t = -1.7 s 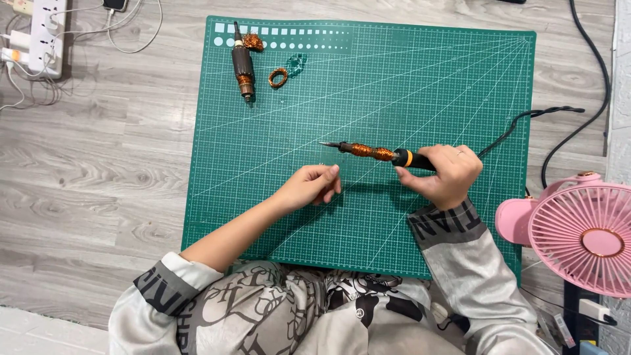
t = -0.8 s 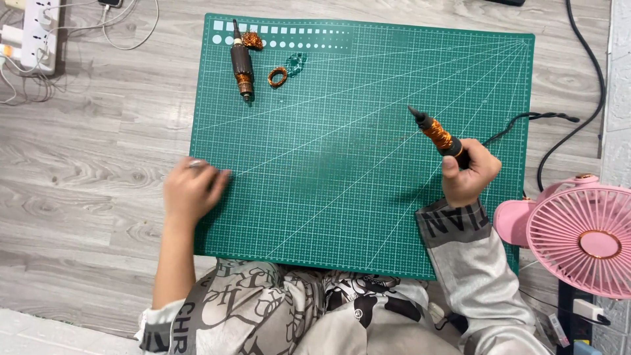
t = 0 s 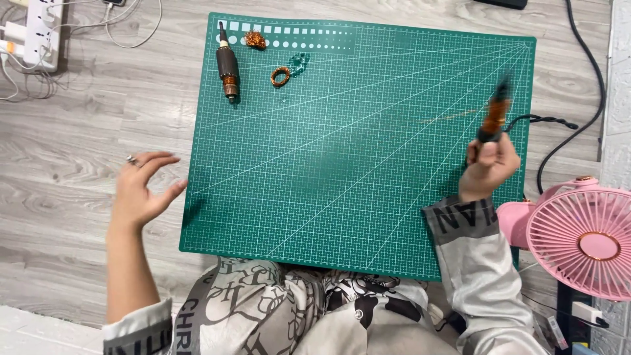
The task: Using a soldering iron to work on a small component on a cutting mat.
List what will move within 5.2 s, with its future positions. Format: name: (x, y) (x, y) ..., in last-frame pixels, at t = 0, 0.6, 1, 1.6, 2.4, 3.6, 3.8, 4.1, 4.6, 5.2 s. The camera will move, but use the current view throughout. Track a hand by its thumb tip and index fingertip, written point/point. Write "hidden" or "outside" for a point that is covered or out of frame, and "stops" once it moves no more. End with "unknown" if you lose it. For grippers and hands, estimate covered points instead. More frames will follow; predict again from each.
soldering iron wrapped with copper wire: (489, 131) (455, 145) (430, 154) (420, 153) (390, 167) (409, 177) (389, 189) (382, 174) (406, 155) (410, 159)
left hand: (180, 183)/(174, 156) (229, 112)/(232, 97) (387, 151)/(376, 140) (370, 155)/(376, 179) (339, 159)/(343, 162) (363, 170)/(364, 166) (343, 182)/(341, 176) (345, 168)/(349, 169) (363, 155)/(370, 151) (363, 157)/(366, 154)
right hand: (492, 145)/(474, 147) (446, 153)/(449, 152) (414, 164)/(432, 154) (406, 166)/(425, 156) (384, 173)/(413, 165) (398, 190)/(409, 174) (384, 195)/(405, 181) (381, 179)/(408, 171) (392, 162)/(420, 156) (396, 167)/(418, 159)

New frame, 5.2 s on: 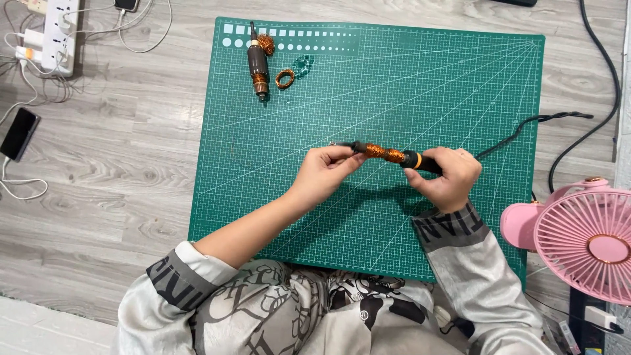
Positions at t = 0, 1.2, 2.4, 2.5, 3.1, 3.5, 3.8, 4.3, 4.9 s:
soldering iron wrapped with copper wire: (412, 160) (397, 158) (400, 197) (397, 195) (404, 161) (409, 160) (408, 160) (400, 155) (381, 143)
left hand: (364, 159)/(367, 156) (365, 163)/(369, 148) (356, 213)/(366, 212) (351, 204)/(354, 203) (360, 160)/(367, 151) (356, 154)/(355, 157) (367, 158)/(368, 146) (366, 151)/(365, 154) (337, 142)/(338, 148)
right hand: (399, 168)/(421, 160) (400, 170)/(409, 155) (387, 209)/(415, 186) (385, 204)/(414, 183) (388, 161)/(417, 161) (389, 160)/(420, 159) (388, 164)/(418, 160) (391, 168)/(410, 146) (478, 311)/(488, 295)

